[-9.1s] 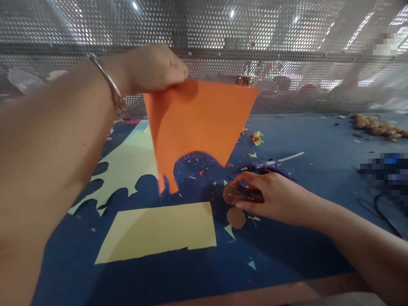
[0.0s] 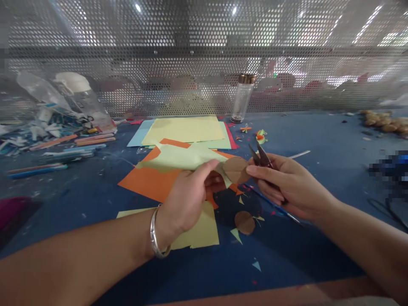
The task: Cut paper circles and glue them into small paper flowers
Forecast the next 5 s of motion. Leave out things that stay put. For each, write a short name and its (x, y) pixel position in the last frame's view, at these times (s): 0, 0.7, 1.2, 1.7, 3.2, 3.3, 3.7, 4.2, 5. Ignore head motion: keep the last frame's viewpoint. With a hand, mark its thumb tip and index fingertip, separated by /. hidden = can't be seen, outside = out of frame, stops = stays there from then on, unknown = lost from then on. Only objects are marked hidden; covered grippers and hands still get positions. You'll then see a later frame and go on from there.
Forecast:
light green paper sheet with cutouts: (188, 158) (189, 158) (175, 156) hidden (190, 169) (190, 169) (183, 163) (179, 153) (181, 148)
large brown cardboard circle template: (237, 170) (234, 176) (218, 158) hidden (235, 174) (234, 174) (230, 173) (221, 163) (228, 168)
small dark thread snips: (263, 162) (260, 167) (255, 166) (255, 176) (256, 173) (255, 173) (256, 177) (257, 173) (259, 178)
left hand: (221, 159)/(227, 163) (241, 176)/(235, 178) (223, 157)/(222, 160) unknown
right hand: (246, 166)/(251, 173) (243, 171)/(247, 177) (255, 157)/(247, 180) (249, 161)/(246, 187) (247, 160)/(251, 190) (247, 160)/(251, 190) (246, 162)/(251, 191) (252, 158)/(247, 187) (250, 161)/(245, 189)

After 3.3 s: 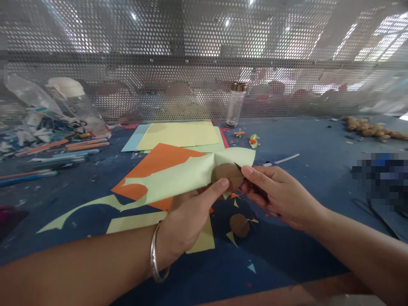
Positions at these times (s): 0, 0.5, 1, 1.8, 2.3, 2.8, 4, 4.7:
light green paper sheet with cutouts: (185, 174) (178, 168) (174, 158) (176, 153) (190, 163) (187, 150) (196, 149) (209, 144)
large brown cardboard circle template: (228, 178) (224, 177) (215, 167) (221, 172) (228, 179) (226, 179) (229, 182) (231, 187)
small dark thread snips: (247, 177) (248, 180) (249, 176) (251, 181) (254, 183) stops
left hand: (226, 185)/(234, 187) (226, 178)/(225, 183) (217, 168)/(222, 173) (225, 173)/(224, 183) (236, 179)/(234, 186) (231, 177)/(233, 185) (235, 182)/(227, 190) (234, 187)/(217, 196)
right hand: (239, 165)/(244, 193) (238, 166)/(244, 194) (244, 163)/(240, 191) (242, 165)/(238, 192) (243, 166)/(246, 195) (240, 169)/(247, 197) (241, 172)/(248, 198) (243, 177)/(249, 200)

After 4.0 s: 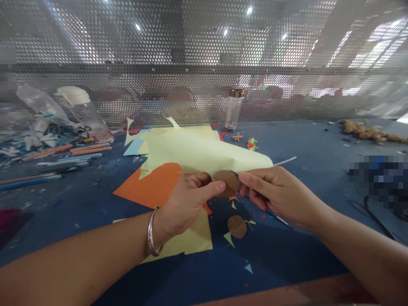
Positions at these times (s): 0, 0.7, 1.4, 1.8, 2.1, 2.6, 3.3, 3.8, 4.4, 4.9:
light green paper sheet with cutouts: (194, 152) (207, 147) (215, 140) (217, 140) (226, 137) (231, 167) stops
small dark thread snips: (247, 185) (248, 187) (247, 184) (246, 183) (246, 183) (251, 179) stops
left hand: (231, 183)/(224, 191) (230, 188)/(214, 197) (233, 183)/(218, 180) (233, 184)/(218, 180) (230, 179)/(214, 177) (232, 180)/(217, 183) (226, 175)/(229, 190) (225, 174)/(228, 189) (240, 193)/(229, 187) (235, 187)/(225, 185)
right hand: (237, 174)/(244, 199) (239, 179)/(246, 201) (238, 176)/(245, 200) (237, 176)/(245, 200) (238, 178)/(247, 199) (236, 187)/(247, 193) (237, 185)/(245, 191) (236, 184)/(243, 191) (238, 180)/(245, 191) (233, 182)/(242, 193)

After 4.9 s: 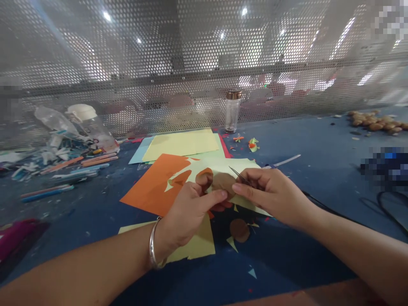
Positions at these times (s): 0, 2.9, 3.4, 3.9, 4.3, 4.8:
light green paper sheet with cutouts: (224, 170) (235, 166) (232, 173) stops
large brown cardboard circle template: (224, 185) (228, 194) (227, 195) stops
small dark thread snips: (247, 179) (244, 189) stops
left hand: (232, 191)/(223, 189) (228, 203)/(221, 204) (232, 206)/(209, 192) (224, 201)/(210, 195) (225, 198)/(218, 196) (221, 201)/(199, 198)
right hand: (230, 186)/(240, 196) (238, 185)/(249, 207) (238, 184)/(250, 206) (239, 186)/(251, 206) (239, 184)/(250, 205) (238, 189)/(252, 208)

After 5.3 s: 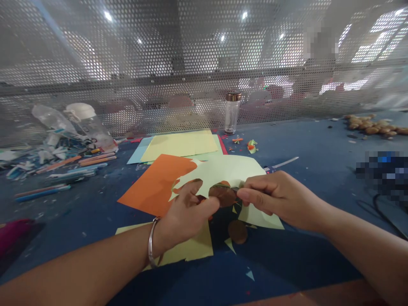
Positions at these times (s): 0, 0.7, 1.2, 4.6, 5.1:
light green paper sheet with cutouts: (229, 173) (229, 174) (232, 177) (224, 184) (224, 184)
large brown cardboard circle template: (223, 196) (223, 199) (223, 200) (231, 186) (221, 188)
small dark thread snips: (240, 192) (238, 193) (237, 194) (250, 176) (240, 181)
left hand: (216, 201)/(202, 201) (216, 203)/(202, 201) (220, 206)/(223, 204) unknown
right hand: (236, 192)/(252, 210) (234, 193)/(249, 213) (233, 194)/(252, 212) (234, 185)/(246, 192) (224, 191)/(237, 197)

